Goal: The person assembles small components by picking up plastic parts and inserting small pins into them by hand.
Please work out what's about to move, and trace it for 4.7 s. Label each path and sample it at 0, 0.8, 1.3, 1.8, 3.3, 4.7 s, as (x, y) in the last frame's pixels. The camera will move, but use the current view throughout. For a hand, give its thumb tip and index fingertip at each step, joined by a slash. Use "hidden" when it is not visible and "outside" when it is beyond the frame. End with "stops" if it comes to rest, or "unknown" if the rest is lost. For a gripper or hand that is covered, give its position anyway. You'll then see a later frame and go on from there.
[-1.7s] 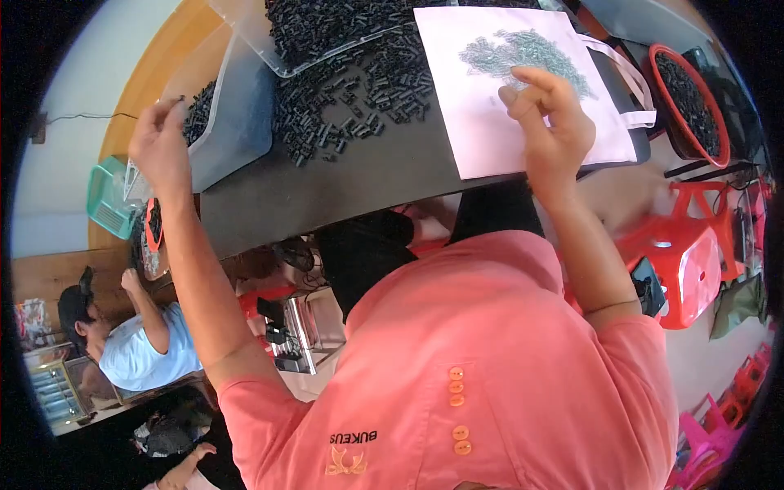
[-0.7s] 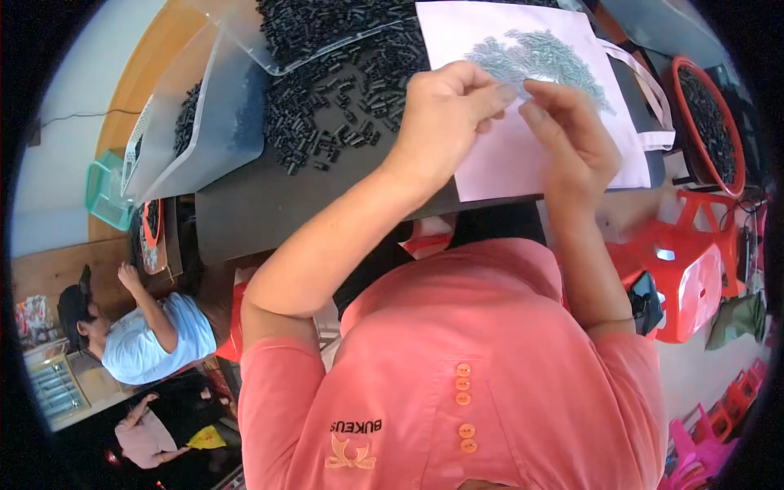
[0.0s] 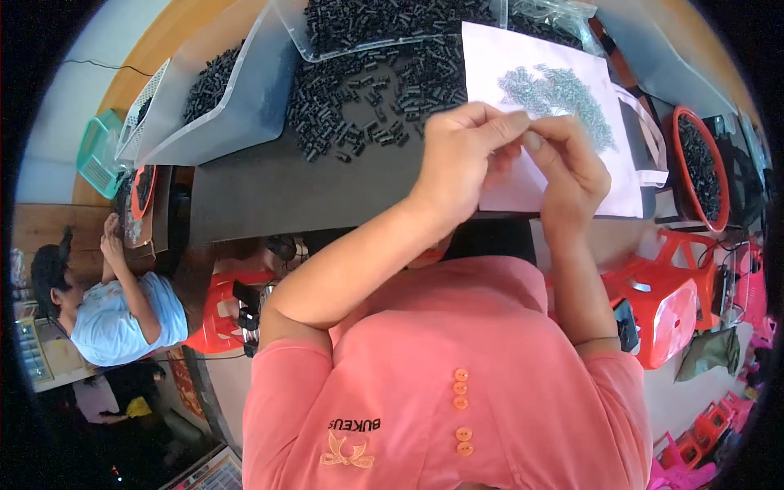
left hand: (519, 117)/(518, 131) (395, 70)/(399, 64) (399, 72)/(402, 63) (401, 103)/(408, 91) (421, 136)/(416, 133) (405, 117)/(399, 109)
right hand: (529, 140)/(532, 133) (528, 146)/(524, 141) (523, 141)/(519, 138) (515, 132)/(512, 132) (498, 109)/(500, 106) (490, 97)/(485, 97)

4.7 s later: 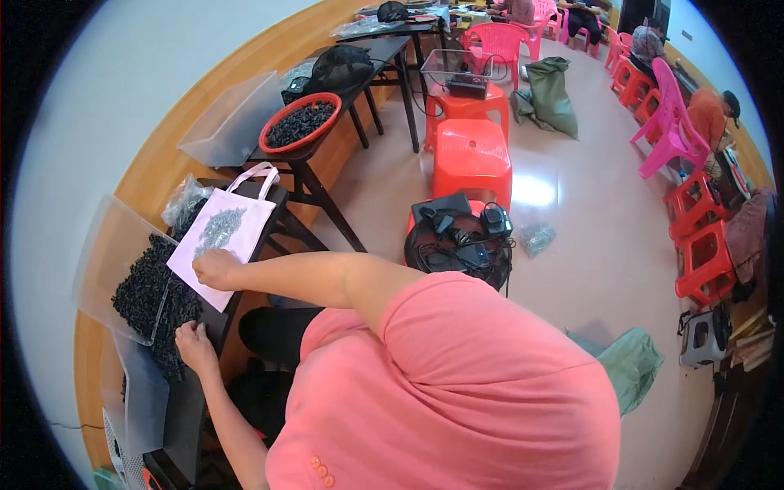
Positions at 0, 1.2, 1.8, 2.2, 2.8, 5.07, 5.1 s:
right hand: (203, 275)/(205, 277) (204, 276)/(205, 279) (203, 279)/(203, 281) (204, 277)/(204, 280) (207, 277)/(208, 278) (197, 295)/(194, 293) (195, 299)/(192, 296)

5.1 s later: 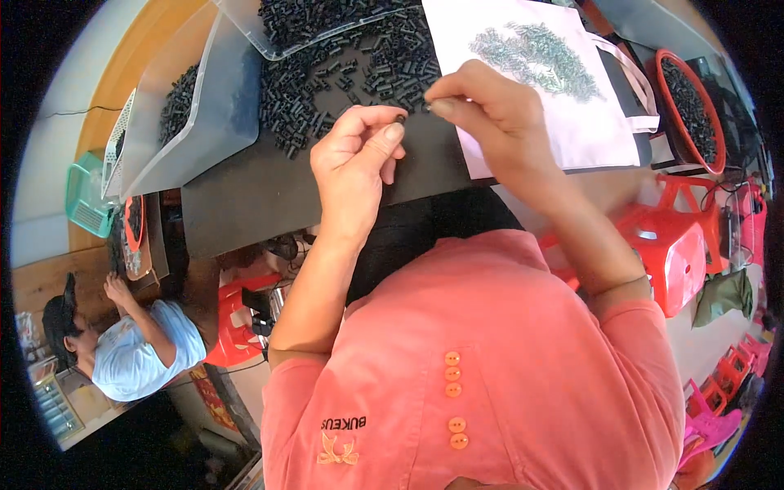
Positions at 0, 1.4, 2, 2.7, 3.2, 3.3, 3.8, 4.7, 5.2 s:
small black plastic part: (401, 119) (410, 130) (415, 146) (392, 126) (402, 121) (405, 120) (412, 130) (423, 120) (437, 120)
small black plastic part: hidden hidden hidden (389, 109) (404, 113) (408, 115) hidden hidden hidden
left hand: (397, 128)/(399, 116) (400, 130)/(408, 128) (412, 150)/(421, 143) (387, 130)/(396, 123) (403, 125)/(404, 119) (405, 125)/(405, 120) (410, 135)/(410, 132) (416, 119)/(417, 114) (424, 103)/(430, 100)
right hand: (445, 109)/(443, 100) (418, 109)/(404, 99) (375, 55)/(364, 53) (404, 109)/(399, 100) (415, 111)/(409, 107) (418, 117)/(415, 111) (420, 137)/(426, 127) (435, 110)/(433, 100) (434, 93)/(438, 93)

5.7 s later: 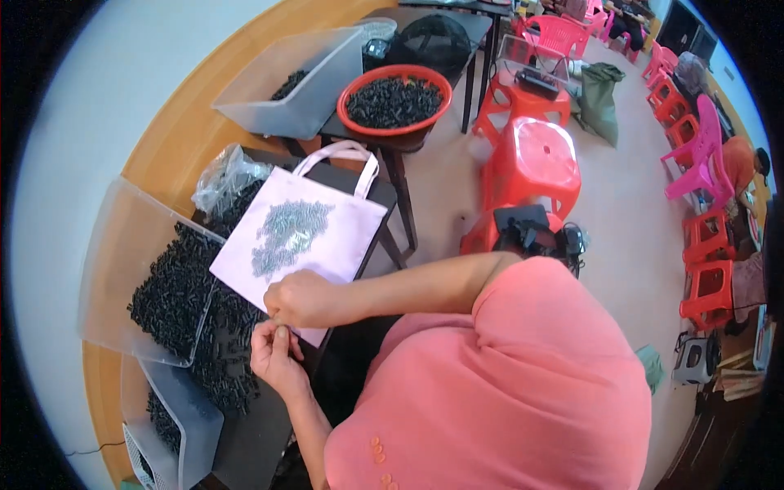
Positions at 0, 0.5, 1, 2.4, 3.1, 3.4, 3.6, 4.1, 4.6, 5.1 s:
small black plastic part: (282, 328) (288, 321) (296, 322) (267, 345) (267, 348) (270, 350) (266, 354) (259, 356) (261, 355) (267, 353)
left hand: (278, 324)/(279, 321) (287, 326)/(287, 321) (297, 323)/(297, 320) (269, 350)/(267, 344) (271, 352)/(267, 348) (273, 352)/(269, 349) (271, 355)/(265, 352) (261, 358)/(260, 353) (262, 361)/(263, 353) (267, 359)/(271, 351)
right hand: (275, 319)/(282, 314) (411, 119)/(408, 121) (559, 120)/(561, 120) (263, 330)/(259, 328) (264, 342)/(260, 337) (266, 343)/(260, 342) (266, 349)/(262, 344) (265, 355)/(251, 353) (270, 357)/(254, 351) (278, 355)/(258, 349)

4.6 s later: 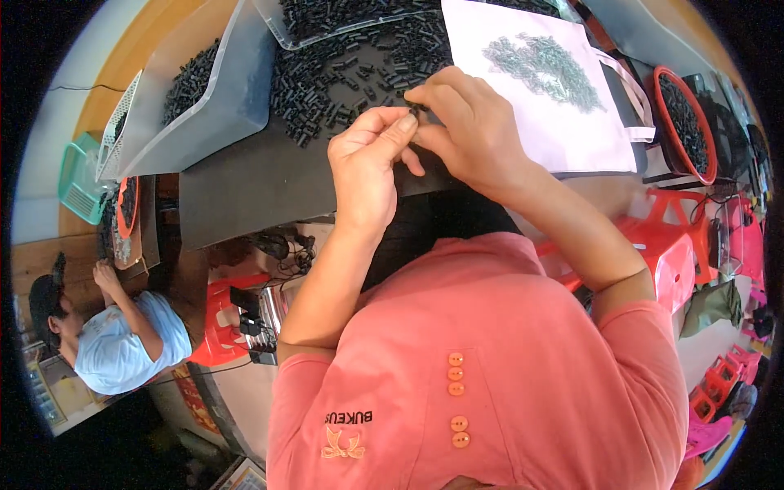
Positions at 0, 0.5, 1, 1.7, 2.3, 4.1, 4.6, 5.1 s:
small black plastic part: (414, 113) (426, 119) (314, 81) (180, 67) hidden hidden hidden hidden
left hand: (407, 118)/(415, 113) (416, 123)/(427, 121) (447, 134)/(455, 140) (187, 75)/(175, 67) (406, 67)/(404, 57) (407, 135)/(414, 133) (397, 128)/(413, 131) (405, 136)/(417, 134)
right hand: (421, 125)/(421, 101) (430, 133)/(430, 105) (450, 153)/(462, 135) (508, 110)/(515, 84) (512, 115)/(511, 104) unknown

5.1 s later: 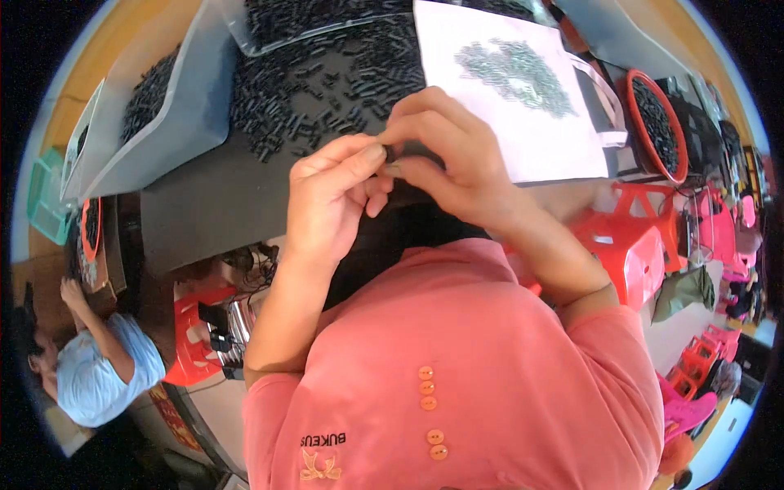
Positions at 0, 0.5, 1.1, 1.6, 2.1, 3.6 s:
small black plastic part: (388, 153) (416, 139) (428, 142) (426, 131) (420, 140) (451, 162)
left hand: (374, 149)/(386, 145) (410, 138)/(416, 135) (428, 148)/(429, 142) (425, 138)/(426, 131) (419, 145)/(418, 141) (445, 171)/(447, 162)
right hand: (400, 161)/(398, 139) (492, 78)/(483, 67) (475, 81)/(476, 78) (450, 127)/(444, 116) (442, 148)/(432, 134) (472, 47)/(455, 34)

